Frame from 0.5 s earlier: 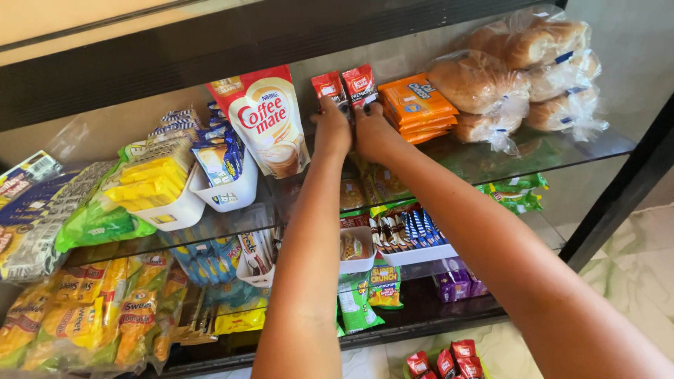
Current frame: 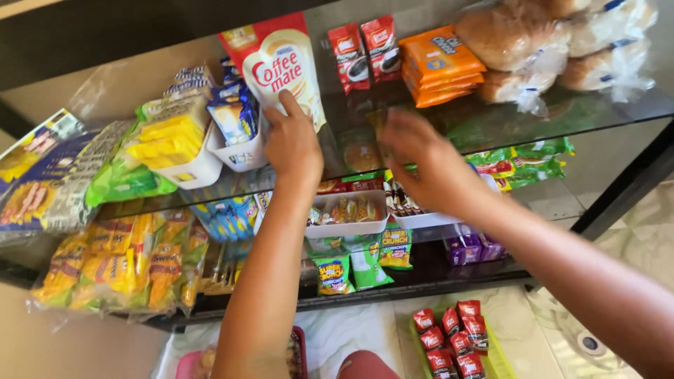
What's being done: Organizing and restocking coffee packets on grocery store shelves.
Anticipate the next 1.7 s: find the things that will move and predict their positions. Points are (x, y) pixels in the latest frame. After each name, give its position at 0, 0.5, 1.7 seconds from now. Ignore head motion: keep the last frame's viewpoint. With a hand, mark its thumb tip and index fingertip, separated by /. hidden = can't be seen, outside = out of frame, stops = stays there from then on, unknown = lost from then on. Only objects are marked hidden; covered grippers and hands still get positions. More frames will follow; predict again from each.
left hand: (304, 112)/(283, 100) (307, 111)/(286, 108) (437, 337)/(438, 319)
right hand: (395, 165)/(382, 133) (460, 285)/(443, 263) (468, 366)/(452, 328)

